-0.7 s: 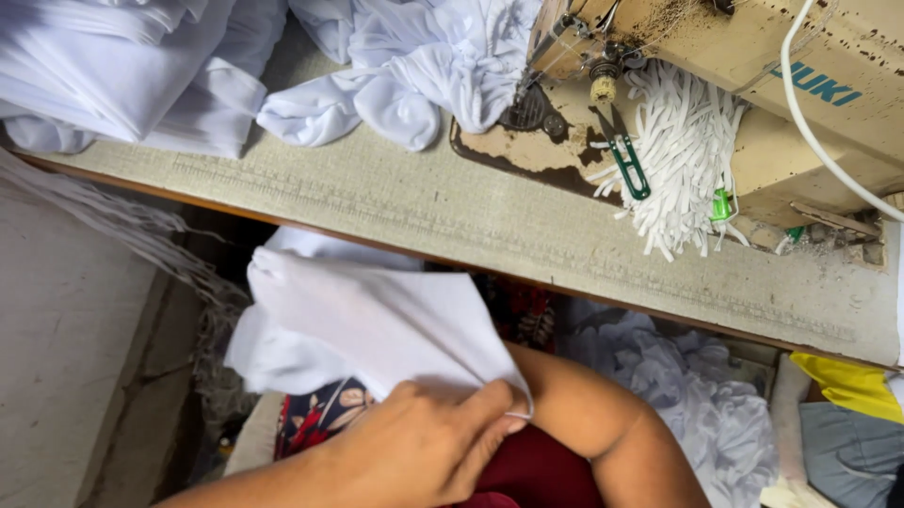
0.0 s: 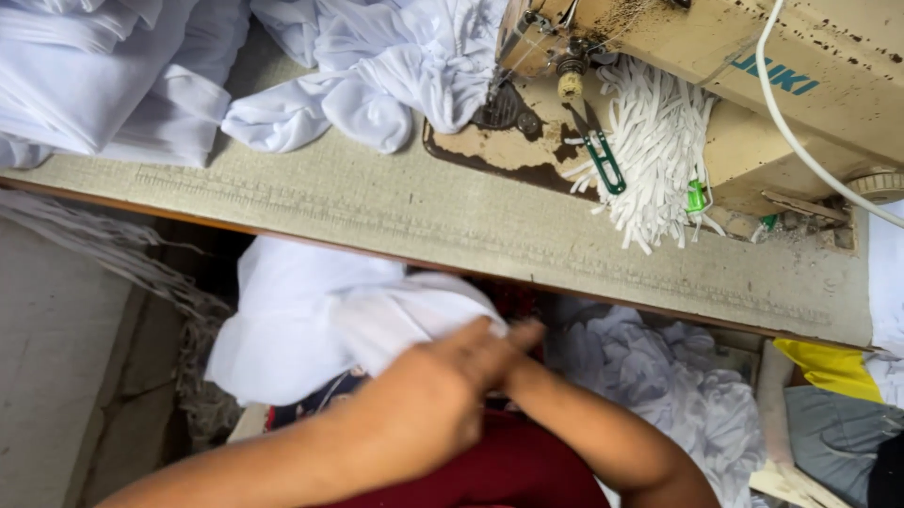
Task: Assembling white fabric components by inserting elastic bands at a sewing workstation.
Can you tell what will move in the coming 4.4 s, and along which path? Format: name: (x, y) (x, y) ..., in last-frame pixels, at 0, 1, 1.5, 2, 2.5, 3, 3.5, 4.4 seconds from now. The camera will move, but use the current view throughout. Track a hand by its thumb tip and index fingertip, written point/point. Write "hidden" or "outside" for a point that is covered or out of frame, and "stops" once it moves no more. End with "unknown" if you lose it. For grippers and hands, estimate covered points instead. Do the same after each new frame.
white fabric sleeve piece: (410, 322) (471, 297) (485, 230) (489, 211) (492, 195) stops
white elastic band: hidden hidden hidden hidden (553, 178) (460, 205) (430, 162) (445, 238)
left hand: (458, 397)/(527, 319) (470, 276)/(478, 226) (470, 109)/(470, 101) (477, 74)/(478, 69) (513, 186)/(532, 138) (473, 222)/(467, 182) (262, 107)/(274, 108) (481, 198)/(490, 171)
right hand: (472, 381)/(486, 318) (493, 269)/(486, 261) (514, 119)/(528, 128) (576, 96)/(593, 103) (514, 196)/(508, 181) (477, 221)/(467, 200) (585, 216)/(584, 202) (472, 219)/(482, 198)

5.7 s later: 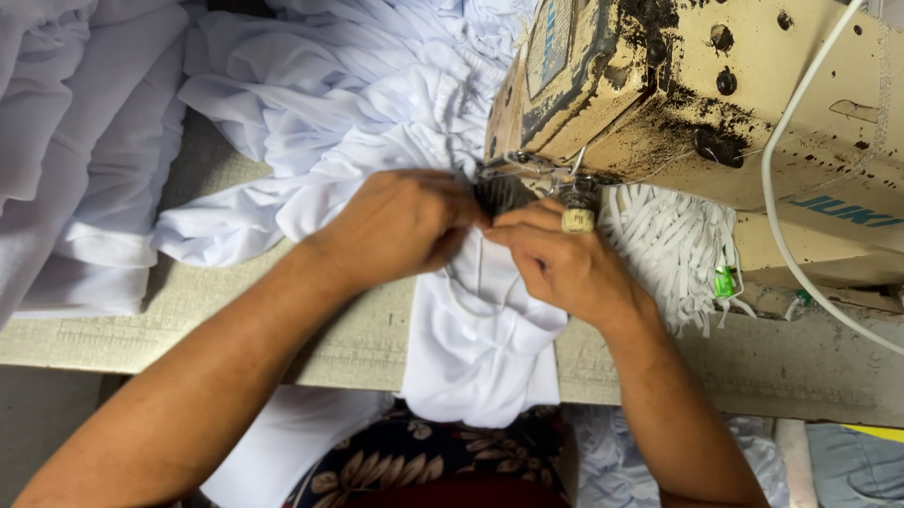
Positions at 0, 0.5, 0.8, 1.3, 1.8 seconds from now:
white fabric sleeve piece: (483, 322) (476, 324) (473, 324) (481, 320) (432, 334)
white elastic band: (463, 296) (465, 256) (472, 255) hidden hidden
left hand: (463, 231)/(479, 222) (451, 204)/(460, 202) (470, 204)/(471, 202) (529, 257)/(506, 184) (494, 250)/(495, 222)
right hand: (506, 239)/(490, 242) (517, 222)/(493, 214) (544, 230)/(534, 209) (814, 312)/(793, 289) (566, 245)/(594, 224)

